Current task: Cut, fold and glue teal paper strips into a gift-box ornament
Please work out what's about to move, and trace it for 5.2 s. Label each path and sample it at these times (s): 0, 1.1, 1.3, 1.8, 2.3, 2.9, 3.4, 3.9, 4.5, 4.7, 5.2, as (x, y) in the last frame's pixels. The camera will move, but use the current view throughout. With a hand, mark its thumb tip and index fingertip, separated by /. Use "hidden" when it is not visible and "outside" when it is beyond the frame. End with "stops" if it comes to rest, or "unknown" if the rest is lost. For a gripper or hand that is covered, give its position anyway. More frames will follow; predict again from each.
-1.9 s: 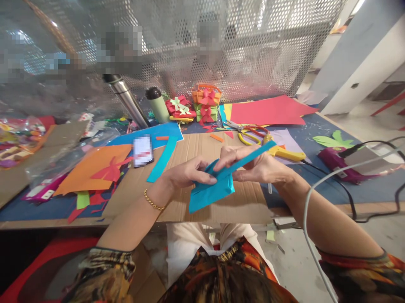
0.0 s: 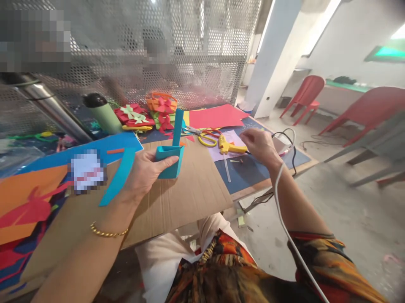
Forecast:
teal folded paper box: (170, 162) (153, 154) (157, 154) (156, 156) (153, 156) (151, 156) (151, 157) (151, 158) (146, 154) (152, 157) (154, 160)
scissors with orange and yellow handles: (203, 136) (203, 136) (197, 135) (183, 116) (146, 131) (182, 121) (191, 117) (198, 121) (181, 145) (182, 151) (184, 151)
left hand: (182, 156)/(175, 154) (163, 144)/(156, 145) (168, 147)/(162, 148) (166, 148)/(161, 149) (163, 148)/(156, 149) (162, 147)/(154, 146) (163, 147)/(155, 147) (162, 148)/(155, 149) (159, 147)/(152, 148) (163, 152)/(158, 153) (164, 154)/(160, 157)
right hand: (241, 137)/(237, 140) (204, 132)/(204, 134) (198, 142)/(200, 136) (190, 122)/(189, 116) (182, 147)/(189, 142) (199, 108)/(193, 120) (203, 108)/(198, 118) (200, 116)/(198, 120) (188, 148)/(192, 149) (186, 153)/(191, 153) (185, 155)/(188, 156)

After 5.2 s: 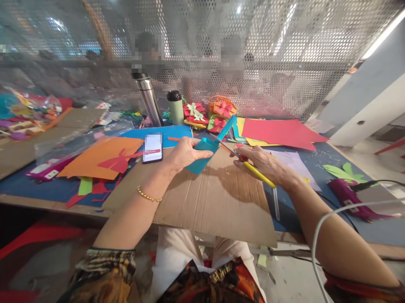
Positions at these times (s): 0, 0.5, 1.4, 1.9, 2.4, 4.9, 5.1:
teal folded paper box: (202, 156) (202, 156) (200, 157) (189, 136) (199, 141) (212, 153) (213, 155)
scissors with orange and yellow handles: (243, 160) (243, 162) (246, 155) (243, 149) (224, 146) stops
yellow hot glue gun: (306, 180) (306, 180) (306, 180) (306, 180) hidden (272, 168) (273, 169)
left hand: (214, 154)/(209, 154) (213, 155)/(208, 155) (212, 155)/(210, 152) (199, 132)/(196, 131) (210, 137)/(204, 135) (221, 152)/(219, 153) (223, 154)/(223, 153)
right hand: (232, 161)/(233, 162) (233, 161)/(232, 161) (239, 153)/(241, 157) (235, 143)/(235, 140) (245, 142)/(244, 147) (265, 172)/(261, 173) (265, 169)/(262, 171)

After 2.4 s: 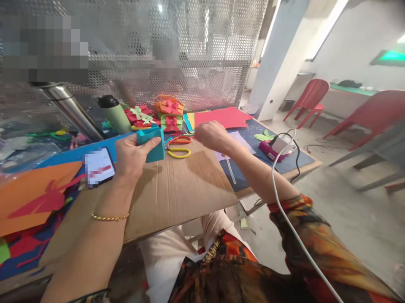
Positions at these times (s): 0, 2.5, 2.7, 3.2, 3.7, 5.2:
teal folded paper box: (151, 144) (168, 152) (169, 153) (173, 157) (176, 153) (194, 168)
yellow hot glue gun: hidden (215, 147) (215, 147) (223, 129) (220, 147) (219, 140)
left hand: (161, 137)/(155, 137) (176, 148)/(175, 150) (179, 150)/(179, 149) (184, 152)/(182, 153) (184, 151)/(179, 158) (193, 168)/(197, 171)
right hand: (197, 134)/(198, 139) (214, 152)/(210, 154) (214, 150)/(210, 152) (214, 140)/(217, 143) (222, 152)/(225, 148) (202, 163)/(201, 168)

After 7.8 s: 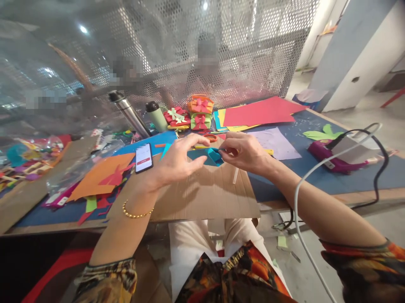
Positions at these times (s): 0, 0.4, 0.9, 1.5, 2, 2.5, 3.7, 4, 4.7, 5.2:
teal folded paper box: (209, 157) (215, 156) (215, 162) (214, 154) (214, 151) (206, 150) (192, 136) (184, 133) (181, 137) (187, 141)
scissors with orange and yellow handles: (210, 138) (210, 138) (210, 138) (210, 138) (210, 138) (210, 138) (210, 138) (193, 150) (197, 137) (203, 140)
left hand: (202, 154)/(208, 148) (218, 161)/(220, 153) (208, 164)/(219, 161) (208, 156)/(213, 163) (207, 154)/(213, 161) (198, 151)/(206, 153) (185, 138)/(191, 135) (180, 134)/(186, 132) (177, 136)/(184, 132) (184, 139)/(189, 137)
right hand: (223, 149)/(224, 156) (225, 149)/(224, 155) (220, 153)/(219, 158) (219, 153)/(221, 159) (219, 153)/(219, 160) (261, 140)/(269, 148) unknown

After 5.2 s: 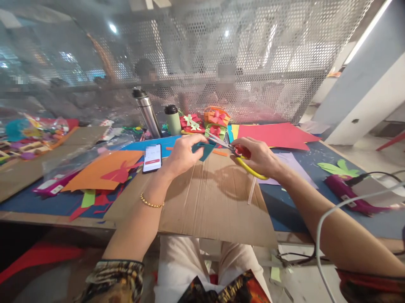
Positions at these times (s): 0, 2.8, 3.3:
scissors with orange and yellow handles: (238, 155) (228, 155) (228, 155)
left hand: (202, 147)/(208, 146) (205, 150)/(212, 150) (206, 154)/(215, 152)

